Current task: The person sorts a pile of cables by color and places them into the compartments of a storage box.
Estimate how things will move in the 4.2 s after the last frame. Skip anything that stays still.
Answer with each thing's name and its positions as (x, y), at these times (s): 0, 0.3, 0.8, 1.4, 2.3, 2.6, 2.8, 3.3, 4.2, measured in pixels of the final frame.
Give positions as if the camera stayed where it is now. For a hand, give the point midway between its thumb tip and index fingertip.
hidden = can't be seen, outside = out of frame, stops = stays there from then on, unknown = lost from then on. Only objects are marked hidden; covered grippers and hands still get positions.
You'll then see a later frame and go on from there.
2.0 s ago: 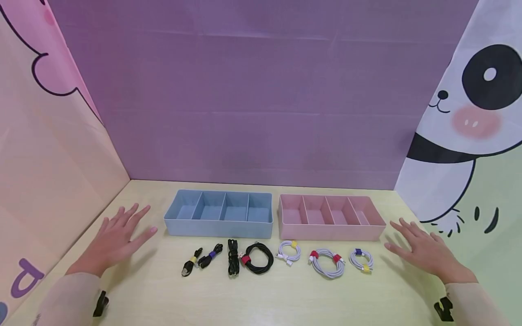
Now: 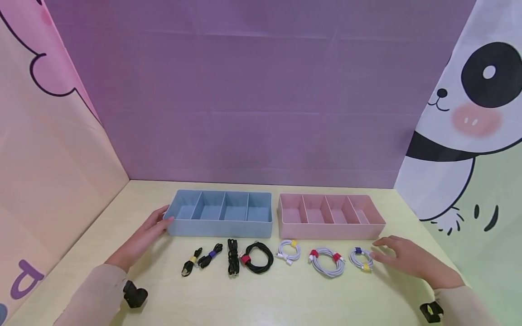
white coiled cable with blue and yellow ties: (361, 259) (361, 259) (361, 259) (361, 259) (361, 257) (362, 255) (364, 251) (365, 241) (374, 220)
right hand: (362, 248) (357, 250) (352, 251) (350, 251) (355, 250) (356, 247) (358, 243) (361, 236) (371, 217)

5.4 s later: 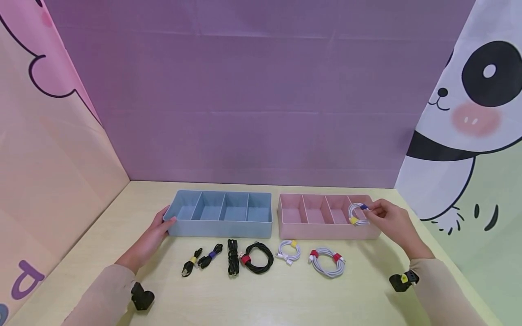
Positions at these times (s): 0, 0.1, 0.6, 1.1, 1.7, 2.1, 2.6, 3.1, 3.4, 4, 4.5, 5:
white coiled cable with blue and yellow ties: (360, 214) (358, 214) (352, 212) (347, 211) (339, 218) stops
right hand: (357, 210) (355, 210) (349, 208) (345, 208) (342, 206) (340, 208) (340, 213) (337, 218) (335, 222) (327, 233) (319, 242) (315, 249)

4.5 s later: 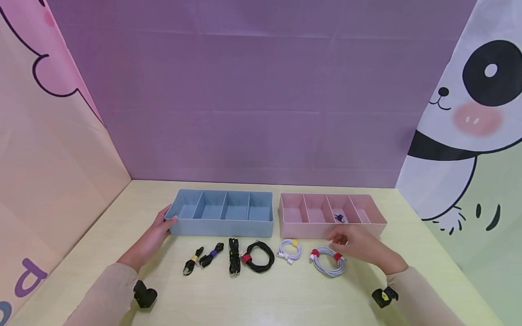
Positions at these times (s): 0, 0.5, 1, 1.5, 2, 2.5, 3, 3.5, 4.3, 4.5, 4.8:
white coiled cable with red ties: (328, 262) (328, 262) (328, 263) (329, 263) (327, 264) (325, 260) (324, 255) (325, 243) (326, 229) (327, 224) (328, 219)
right hand: (320, 242) (316, 248) (314, 250) (318, 250) (319, 249) (319, 247) (320, 243) (322, 234) (324, 222) (326, 218) (328, 213)

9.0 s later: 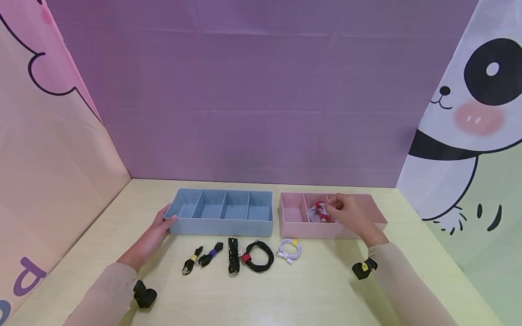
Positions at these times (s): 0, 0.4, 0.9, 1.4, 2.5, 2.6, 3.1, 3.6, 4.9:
right hand: (317, 207) (314, 210) (310, 213) (305, 220) (288, 233) (287, 235) (284, 239) (285, 243) (288, 247)

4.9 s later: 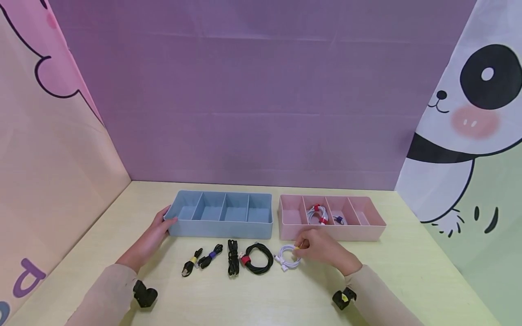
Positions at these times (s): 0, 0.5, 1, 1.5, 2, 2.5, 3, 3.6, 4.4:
white coiled cable with yellow tie: (288, 257) (289, 253) (289, 248) (290, 242) (291, 237) (292, 232) (294, 224) (295, 217) (297, 212)
right hand: (287, 249) (289, 245) (289, 240) (290, 236) (292, 232) (293, 227) (295, 221) (296, 214) (297, 210)

